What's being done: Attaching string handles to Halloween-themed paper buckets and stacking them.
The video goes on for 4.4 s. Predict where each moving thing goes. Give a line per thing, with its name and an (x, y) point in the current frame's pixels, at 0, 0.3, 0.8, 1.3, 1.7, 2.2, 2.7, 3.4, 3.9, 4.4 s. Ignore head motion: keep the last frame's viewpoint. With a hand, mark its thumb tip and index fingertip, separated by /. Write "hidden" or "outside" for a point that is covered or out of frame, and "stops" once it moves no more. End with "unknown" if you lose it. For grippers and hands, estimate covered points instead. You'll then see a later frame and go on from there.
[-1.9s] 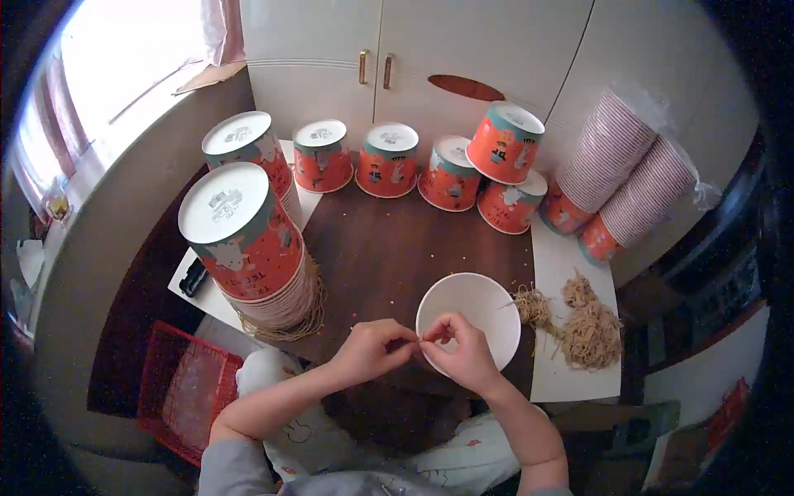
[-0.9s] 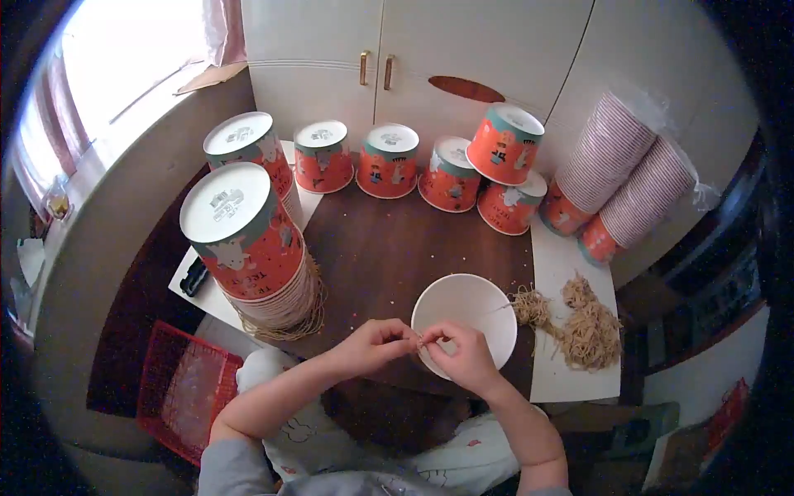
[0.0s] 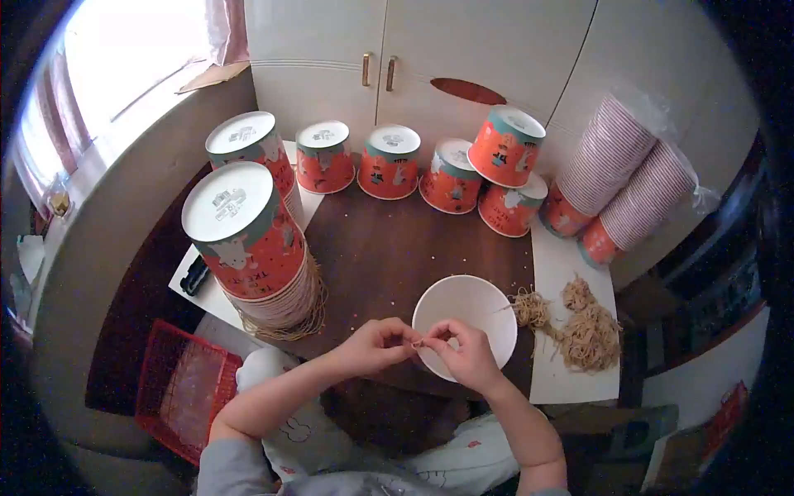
piece of jute string: (419, 342) (419, 342) (415, 342) (419, 343) (419, 342) (416, 341) (417, 338) (420, 340) (417, 340) (433, 330)
left hand: (413, 347)/(420, 345) (413, 345)/(409, 343) (406, 336)/(406, 334) (406, 342)/(410, 334) (415, 348)/(414, 348) (409, 339)/(410, 341) (410, 338)/(411, 336) (409, 336)/(410, 329) (408, 348)/(409, 339) (412, 349)/(409, 339)
right hand: (426, 341)/(430, 337) (427, 341)/(430, 336) (422, 347)/(426, 342) (429, 341)/(431, 336) (425, 344)/(429, 338) (422, 343)/(427, 337) (421, 341)/(426, 336) (426, 345)/(428, 341) (422, 346)/(421, 341) (447, 322)/(457, 308)

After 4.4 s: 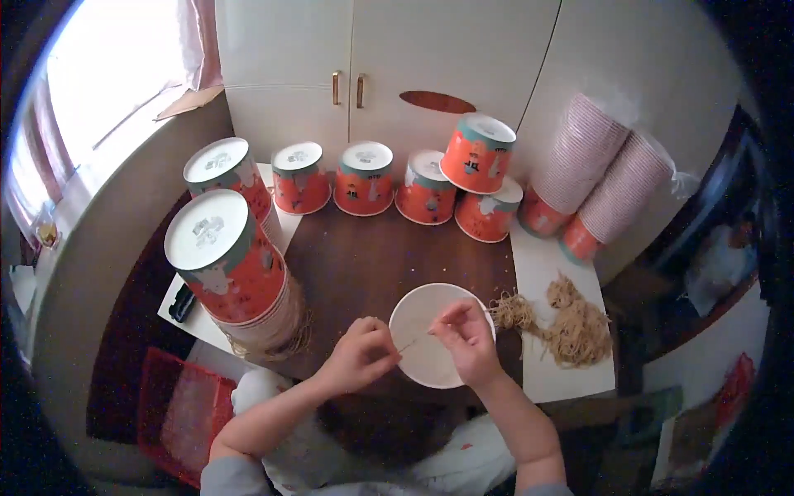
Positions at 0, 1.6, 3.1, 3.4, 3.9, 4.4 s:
orange Halloween paper bucket: (440, 335) (442, 335) (452, 335) (454, 350) (259, 215) (244, 239)
piece of jute string: (417, 340) (460, 323) (473, 331) (457, 374) (296, 366) hidden
left hand: (399, 360)/(395, 351) (398, 372)/(399, 364) (404, 330)/(397, 348) (409, 344)/(407, 359) (211, 292)/(202, 299) (190, 270)/(188, 270)
right hand: (429, 332)/(438, 317) (480, 295)/(492, 291) (488, 317)/(497, 314) (471, 363)/(476, 362) (348, 402)/(331, 395) (287, 349)/(271, 330)

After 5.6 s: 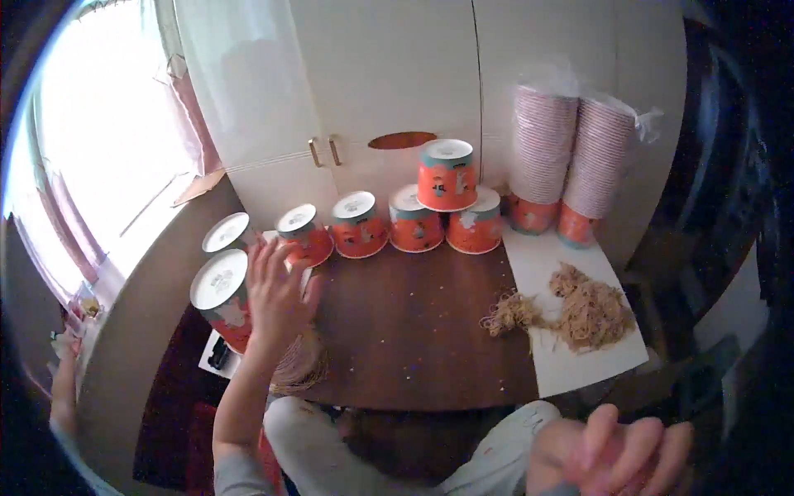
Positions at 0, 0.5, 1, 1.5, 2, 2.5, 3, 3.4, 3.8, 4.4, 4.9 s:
orange Halloween paper bucket: (447, 175) (445, 174) (447, 172) (445, 226) (436, 325) (423, 350) (420, 355) (425, 358) (425, 353) (431, 355) (431, 360)
piece of jute string: hidden hidden hidden hidden hidden hidden (532, 343) (527, 337) (497, 333) (458, 336) (451, 333)
left hand: (297, 283)/(290, 267) (450, 198)/(445, 174) (441, 170)/(439, 159) (393, 225)/(380, 220) (373, 330)/(376, 329) (373, 350)/(375, 332) (377, 362)/(377, 340) (381, 364)/(379, 342) (378, 347)/(367, 321) (380, 354)/(387, 342) (378, 365)/(387, 352)

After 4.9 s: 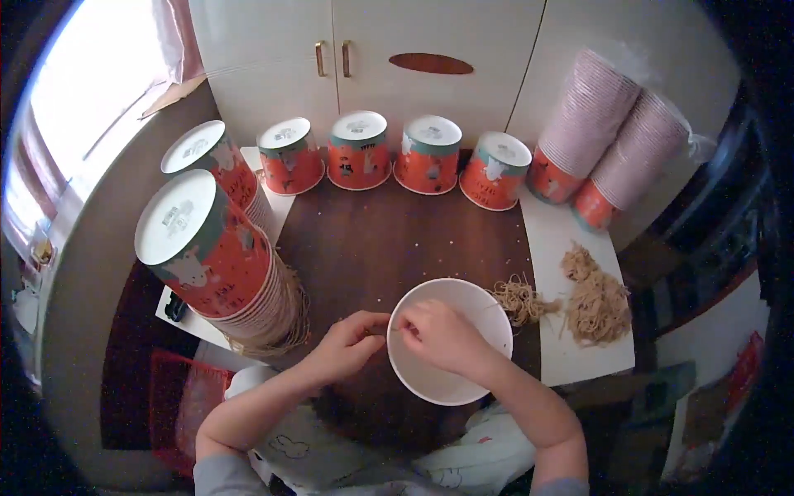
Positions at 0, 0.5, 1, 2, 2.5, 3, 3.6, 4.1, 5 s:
piece of jute string: (478, 311) (477, 312) (477, 313) (404, 322) (428, 311) (404, 321) (396, 304) (387, 298) (376, 297)
small bundle of jute twine: (519, 300) (519, 300) (519, 300) (503, 291) (513, 289) (538, 282) stops
left hand: (382, 339)/(391, 321) (383, 341)/(392, 322) (383, 340)/(389, 327) (367, 330)/(362, 321) (356, 325)/(349, 318) (351, 308)/(352, 311) (371, 295)/(377, 297) (374, 296)/(377, 293) (357, 283)/(354, 270)
right hand: (406, 330)/(407, 324) (403, 333)/(403, 326) (402, 332)/(405, 327) (571, 242)/(578, 242) (517, 291)/(518, 274) (443, 338)/(440, 315) (408, 336)/(405, 296) (407, 338)/(396, 299) (409, 330)/(396, 303)

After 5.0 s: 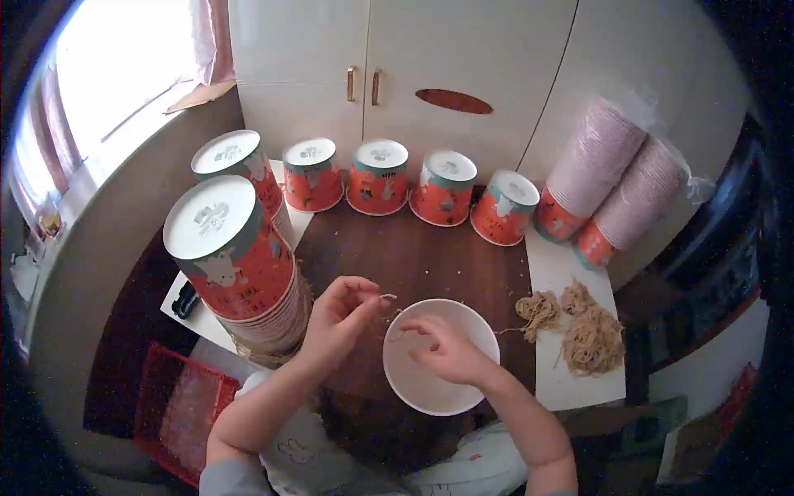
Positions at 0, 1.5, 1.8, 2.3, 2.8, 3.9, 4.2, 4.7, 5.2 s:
piece of jute string: (392, 314) (396, 321) (391, 329) (389, 329) (385, 330) (385, 336) (387, 333) (392, 333) (383, 337)
left hand: (378, 299)/(375, 286) (396, 325)/(397, 322) (390, 318)/(386, 315) (391, 329)/(380, 312) (388, 329)/(379, 305) (375, 337)/(378, 329) (377, 336)/(382, 328) (387, 342)/(387, 329) (379, 332)/(379, 321)
right hand: (419, 348)/(408, 322) (404, 331)/(404, 310) (407, 339)/(407, 325) (399, 336)/(401, 327) stops

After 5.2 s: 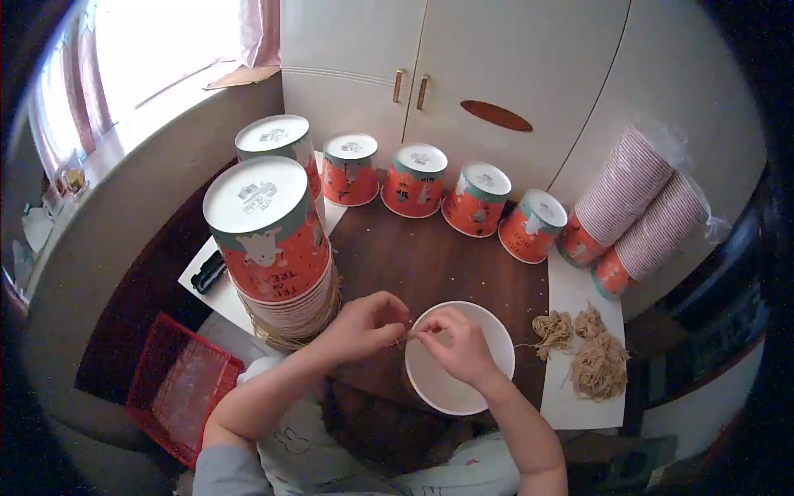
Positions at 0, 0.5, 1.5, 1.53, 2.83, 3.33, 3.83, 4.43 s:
left hand: (406, 330)/(406, 320) (406, 338)/(405, 333) (411, 341)/(411, 333) (410, 341)/(411, 333) (412, 335)/(410, 331) (411, 333)/(415, 337) (413, 331)/(415, 337) (417, 337)/(414, 326)

